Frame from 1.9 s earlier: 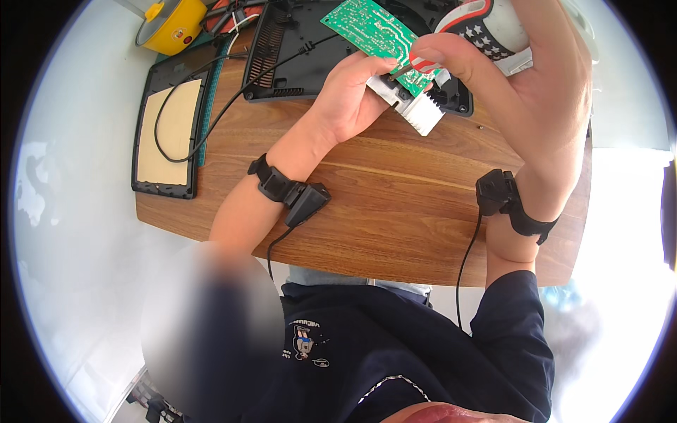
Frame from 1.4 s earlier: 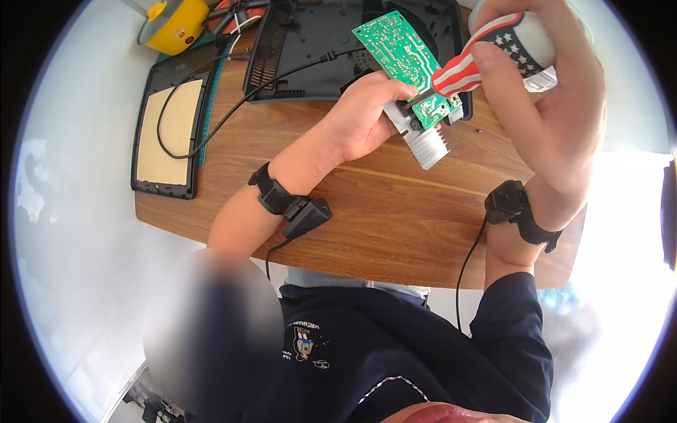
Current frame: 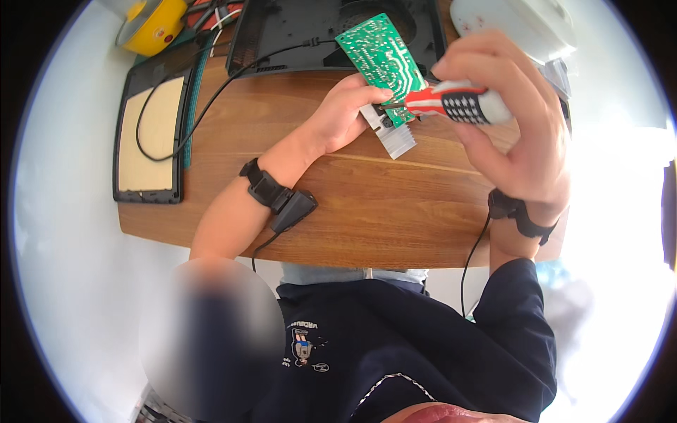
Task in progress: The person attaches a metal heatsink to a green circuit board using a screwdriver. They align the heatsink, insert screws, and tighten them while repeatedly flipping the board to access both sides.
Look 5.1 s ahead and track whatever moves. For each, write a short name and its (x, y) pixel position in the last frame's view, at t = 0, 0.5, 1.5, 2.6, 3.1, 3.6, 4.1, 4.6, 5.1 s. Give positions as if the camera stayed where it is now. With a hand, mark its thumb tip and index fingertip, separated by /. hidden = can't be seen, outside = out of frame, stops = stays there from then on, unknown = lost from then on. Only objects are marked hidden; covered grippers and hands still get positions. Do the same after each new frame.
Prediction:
green circuit board with metal heatsink: (385, 76) (390, 80) (392, 85) (393, 87) (394, 86) (394, 87) (392, 87) (386, 85) (391, 80)
stars-and-stripes screwdriver: (444, 104) (442, 140) (452, 123) (445, 126) (449, 119) (454, 108) (465, 103) (584, 88) (482, 107)
right hand: (473, 116)/(451, 69) (452, 159)/(462, 111) (463, 126)/(473, 67) (440, 154)/(465, 82) (448, 112)/(475, 89) (460, 83)/(489, 78) (477, 83)/(499, 65) (627, 75)/(609, 45) (477, 107)/(477, 105)

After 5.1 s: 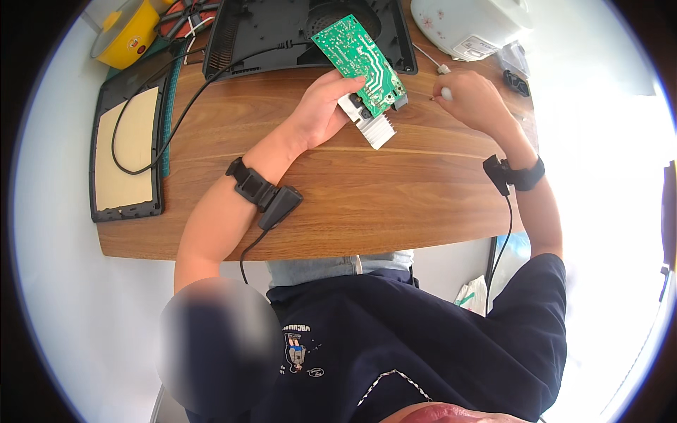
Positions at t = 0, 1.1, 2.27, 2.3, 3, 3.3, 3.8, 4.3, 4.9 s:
green circuit board with metal heatsink: (361, 74) (341, 36) outside outside outside outside outside outside outside
stars-and-stripes screwdriver: (447, 93) (449, 64) (405, 13) (404, 15) (399, 22) (399, 22) (399, 18) (394, 17) (385, 18)
small screw: (432, 98) hidden hidden hidden hidden (351, 4) (351, 9) hidden hidden
left hand: (361, 75)/(379, 70) (349, 55)/(359, 30) outside outside outside outside outside outside outside
right hand: (443, 93)/(442, 91) (445, 63)/(446, 59) (373, 3)/outside (372, 6)/outside (368, 15)/(368, 6) (367, 16)/(366, 9) (368, 16)/(368, 9) (359, 18)/(369, 11) (350, 18)/(371, 16)

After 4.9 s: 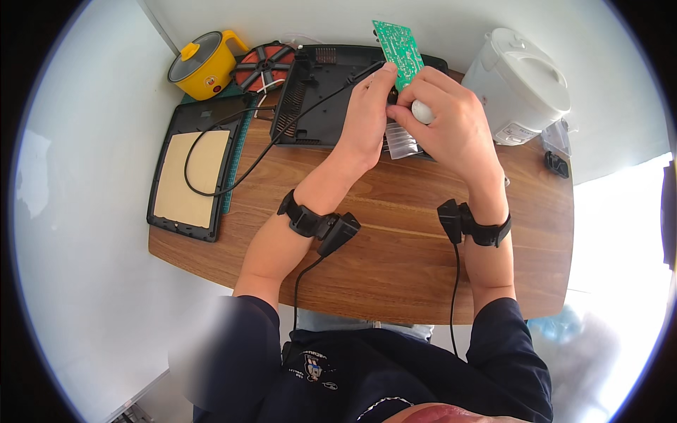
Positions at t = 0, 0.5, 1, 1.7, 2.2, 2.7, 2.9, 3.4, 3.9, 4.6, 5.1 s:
green circuit board with metal heatsink: (403, 70) (400, 72) (404, 85) (419, 107) (420, 108) (418, 107) stops
stars-and-stripes screwdriver: (423, 111) (424, 106) (512, 90) (491, 117) (483, 114) (473, 102) (471, 100) (476, 103) (474, 103) (466, 95) (459, 94)
small screw: hidden hidden (393, 109) (405, 130) stops
left hand: (388, 65)/(409, 81) (381, 64)/(406, 70) (389, 66)/(407, 73) (410, 98)/(419, 108) stops
right hand: (394, 110)/(411, 108) (390, 110)/(403, 95) (480, 58)/(497, 49) (559, 90)/(549, 72) (557, 79)/(543, 65) (531, 61)/(507, 30) (512, 54)/(499, 36) (493, 85)/(500, 58) (478, 74)/(501, 42) (486, 39)/outside (456, 74)/(489, 13)

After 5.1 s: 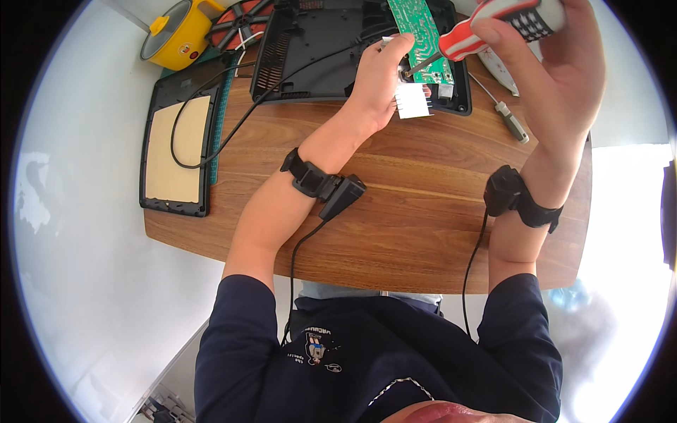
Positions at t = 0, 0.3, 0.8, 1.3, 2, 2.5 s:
small screw: (406, 74) (406, 73) (405, 72) (406, 71) (391, 69) (398, 69)
left hand: (412, 38)/(425, 48) (409, 37)/(423, 47) (409, 37)/(421, 45) (410, 36)/(420, 45) (395, 36)/(410, 45) (399, 35)/(415, 45)

